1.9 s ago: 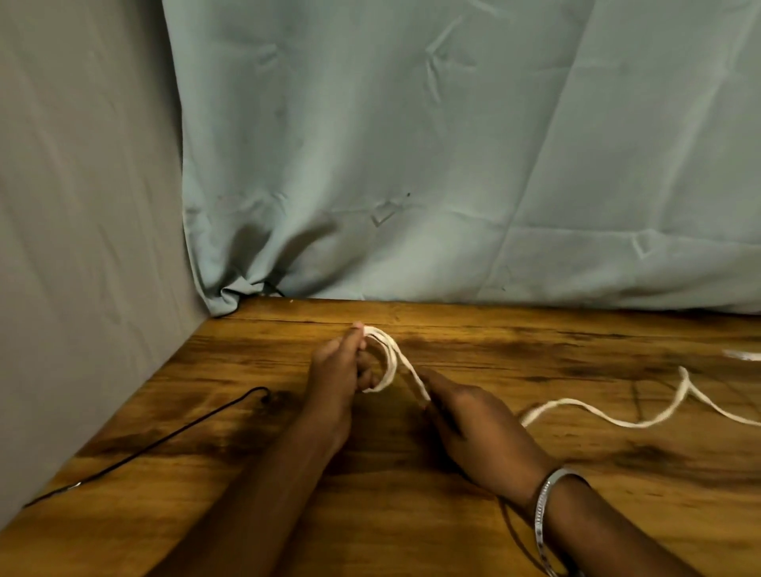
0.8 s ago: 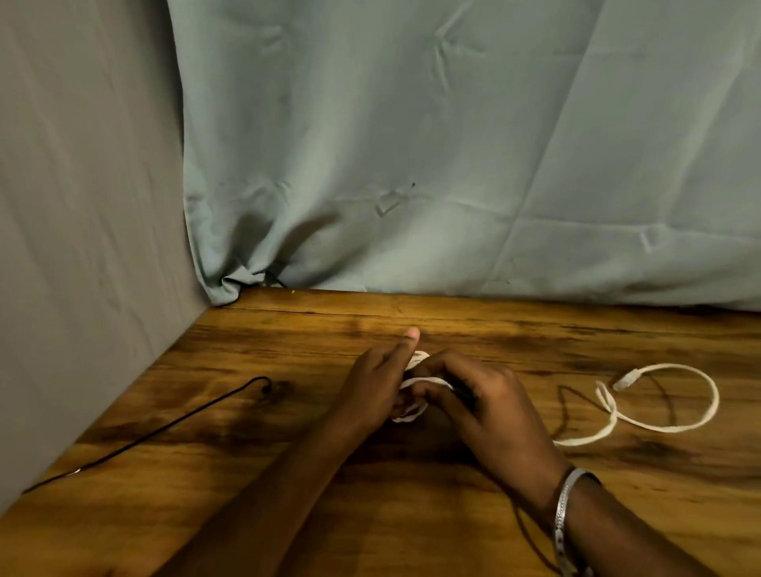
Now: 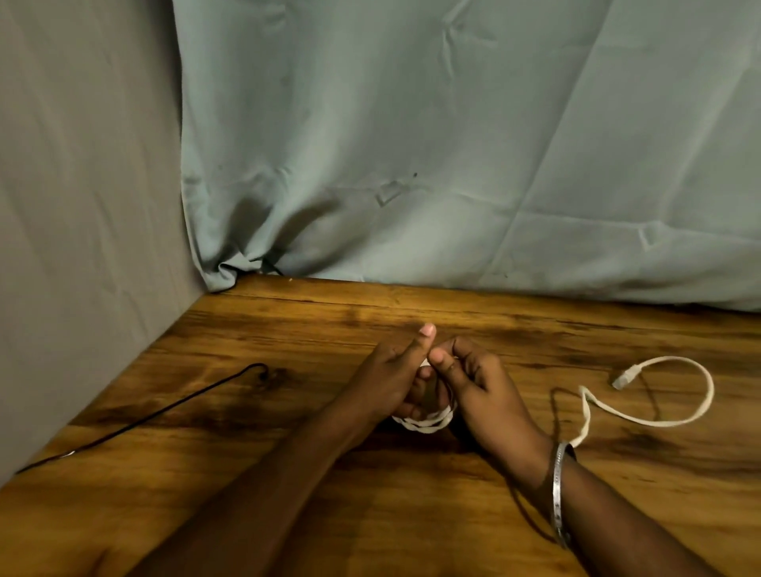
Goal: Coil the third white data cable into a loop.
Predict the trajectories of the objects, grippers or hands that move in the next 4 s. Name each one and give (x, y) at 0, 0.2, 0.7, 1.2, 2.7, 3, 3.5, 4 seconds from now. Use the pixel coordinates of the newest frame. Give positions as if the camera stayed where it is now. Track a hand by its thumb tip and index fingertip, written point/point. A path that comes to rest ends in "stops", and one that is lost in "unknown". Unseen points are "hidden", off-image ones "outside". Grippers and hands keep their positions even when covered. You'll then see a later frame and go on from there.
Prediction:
white data cable: (426, 410) (431, 402) (410, 349) (398, 344) (470, 424) (444, 358) (370, 337) (433, 382)
left hand: (433, 324)/(440, 381) (433, 326)/(436, 377) (391, 303)/(394, 339) (394, 317)/(413, 336) (486, 376)/(506, 427) (432, 326)/(450, 354) (371, 297)/(394, 319) (439, 342)/(455, 390)
right hand: (433, 350)/(425, 368) (435, 341)/(429, 363) (463, 346)/(452, 345) (426, 408)/(408, 393) (470, 325)/(461, 363) (460, 332)/(448, 354) (419, 395)/(387, 373) (448, 353)/(444, 348)

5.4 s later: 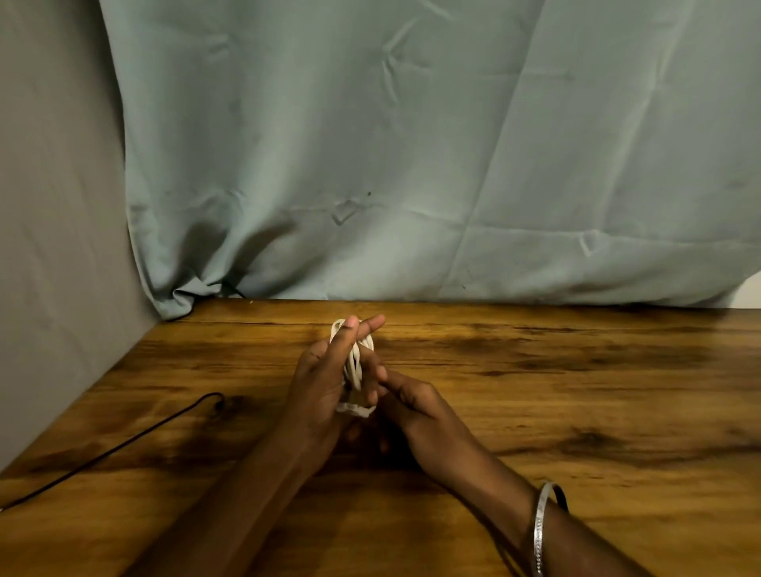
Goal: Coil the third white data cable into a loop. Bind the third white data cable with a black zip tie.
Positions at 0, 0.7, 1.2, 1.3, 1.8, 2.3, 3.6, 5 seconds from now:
white data cable: (354, 363) (365, 356) (378, 373) (377, 373) (394, 370) (413, 402) (366, 382) (392, 371)
black zip tie: (114, 447) (114, 447) (114, 447) (114, 447) (114, 447) (114, 447) (114, 447) (199, 402)
left hand: (357, 318)/(387, 313) (379, 330)/(402, 351) (329, 320)/(366, 370) (338, 323)/(365, 377) (383, 345)/(382, 341) (412, 421)/(425, 398) (354, 333)/(366, 341) (317, 410)/(328, 400)
right hand: (372, 381)/(349, 390) (387, 389)/(359, 407) (393, 357)/(366, 369) (398, 352)/(369, 373) (423, 343)/(396, 358) (438, 327)/(413, 379) (380, 370)/(362, 376) (409, 356)/(401, 367)

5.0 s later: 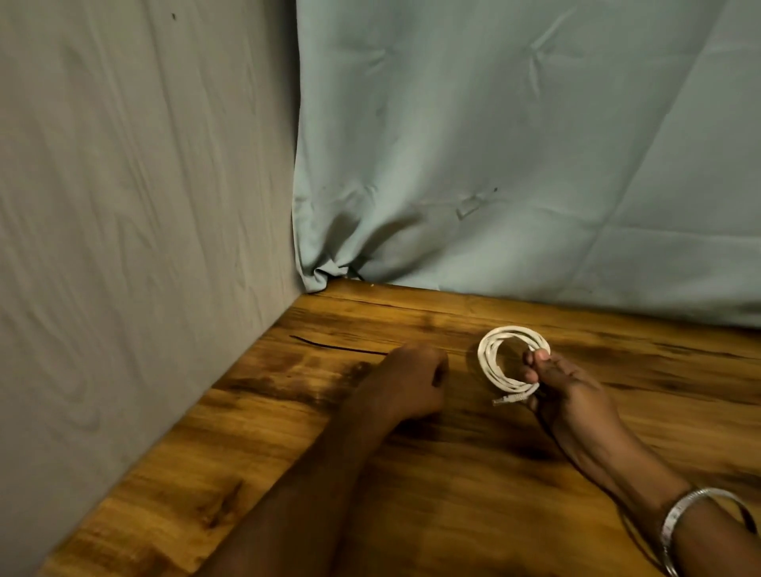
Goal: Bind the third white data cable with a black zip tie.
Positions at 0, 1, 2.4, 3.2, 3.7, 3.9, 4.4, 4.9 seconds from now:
white data cable: (512, 362) (512, 360) (556, 350) (506, 346) (502, 348) (524, 358) (545, 362) (522, 380)
black zip tie: (369, 352) (444, 333) (510, 345) (524, 350) (543, 332) (541, 343) (550, 333) (522, 357)
left hand: (436, 386)/(445, 378) (415, 337)/(419, 343) (468, 351)/(470, 362) (503, 359)/(517, 366) (502, 352)/(507, 357) (505, 362)/(519, 359) (487, 309)/(513, 319) (483, 326)/(504, 345)
right hand: (531, 350)/(524, 359) (533, 348)/(526, 360) (577, 340)/(565, 356) (520, 352)/(500, 349) (514, 357)/(518, 322) (544, 338)/(528, 323) (569, 340)/(552, 329) (537, 354)/(524, 324)

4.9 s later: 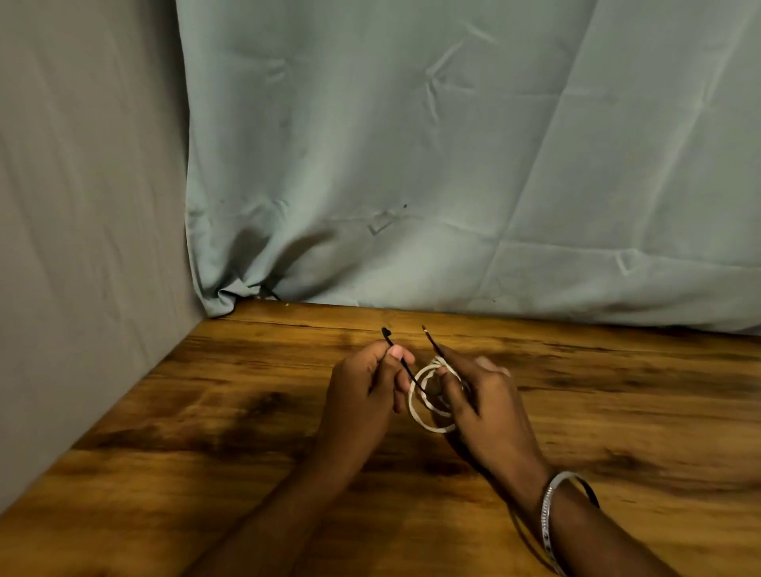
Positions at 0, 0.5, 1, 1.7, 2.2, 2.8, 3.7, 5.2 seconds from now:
white data cable: (434, 396) (420, 409) (419, 408) (417, 409) (420, 408) (427, 406) (422, 405) (439, 447)
black zip tie: (419, 384) (405, 365) (408, 365) (407, 364) (410, 354) (417, 355) (417, 376) (405, 369)
left hand: (393, 346)/(413, 364) (390, 351)/(408, 369) (396, 352)/(408, 373) (397, 354)/(411, 373) (406, 362)/(417, 383) (408, 373)/(421, 403) (400, 337)/(397, 329) (386, 336)/(392, 336)
right hand: (446, 369)/(434, 340) (426, 382)/(409, 343) (427, 377)/(414, 339) (429, 381)/(416, 342) (429, 378)/(416, 341) (434, 375)/(418, 342) (425, 369)/(406, 366) (409, 394)/(399, 386)

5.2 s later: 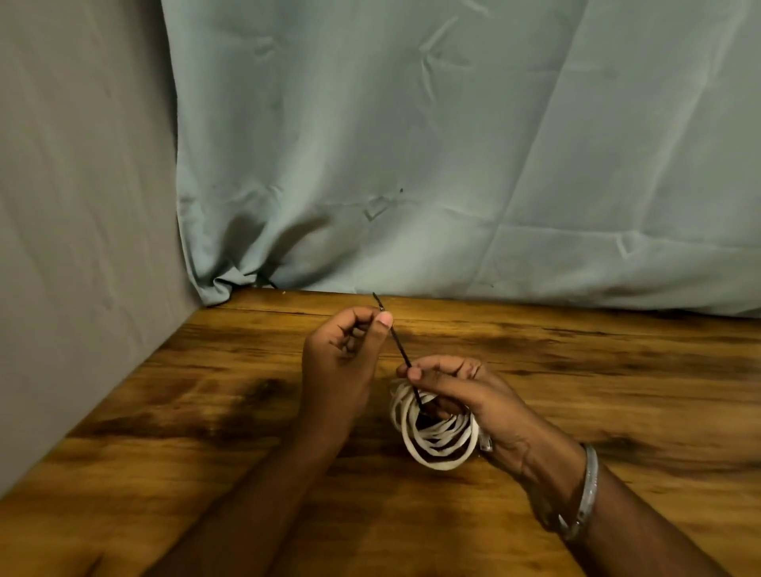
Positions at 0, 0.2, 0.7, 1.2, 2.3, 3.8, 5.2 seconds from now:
white data cable: (436, 428) (436, 429) (438, 430) (445, 386) (422, 386) (433, 393) (421, 398)
black zip tie: (402, 351) (393, 345) (361, 331) (447, 277) (426, 304) (469, 350) (459, 323)
left hand: (383, 318)/(388, 319) (368, 307)/(376, 312) (304, 277)/(314, 286) (439, 375)/(439, 354) (424, 357)/(416, 346) (424, 352)/(422, 353) (414, 343)/(416, 355)
right hand: (406, 376)/(397, 369) (407, 372)/(395, 368) (416, 379)/(403, 380) (447, 336)/(425, 340) (439, 353)/(430, 347) (424, 361)/(425, 347) (405, 367)/(408, 377)

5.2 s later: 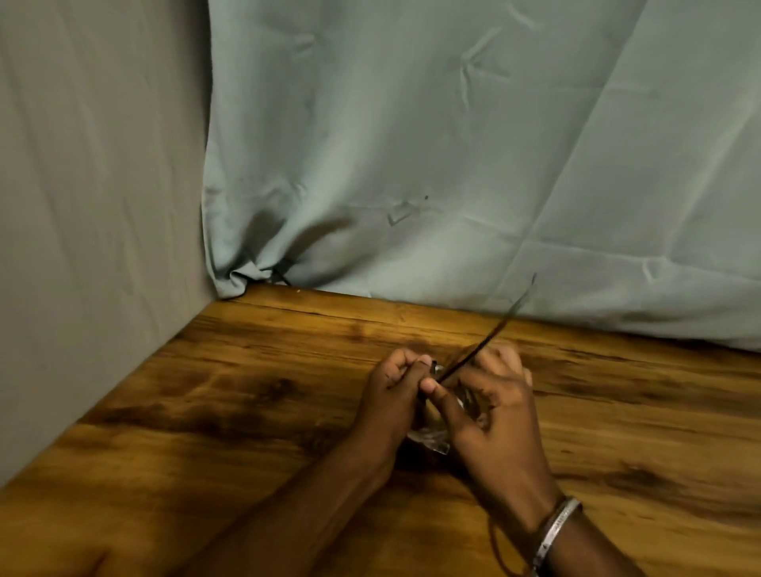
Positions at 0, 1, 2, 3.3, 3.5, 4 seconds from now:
white data cable: (440, 414) (443, 389) (488, 421) (469, 423) (466, 419) (441, 403)
black zip tie: (485, 340) (433, 421) (465, 489) (492, 340) (509, 326) (494, 362)
left hand: (436, 356)/(436, 368) (435, 361)/(440, 351) (470, 411)/(501, 386) (479, 391)/(478, 384) (472, 382)/(470, 378) (433, 368)/(446, 367)
right hand: (427, 381)/(428, 391) (444, 401)/(447, 348) (462, 375)/(456, 375) (475, 366)/(478, 349) (476, 358)/(485, 362) (448, 374)/(451, 372)

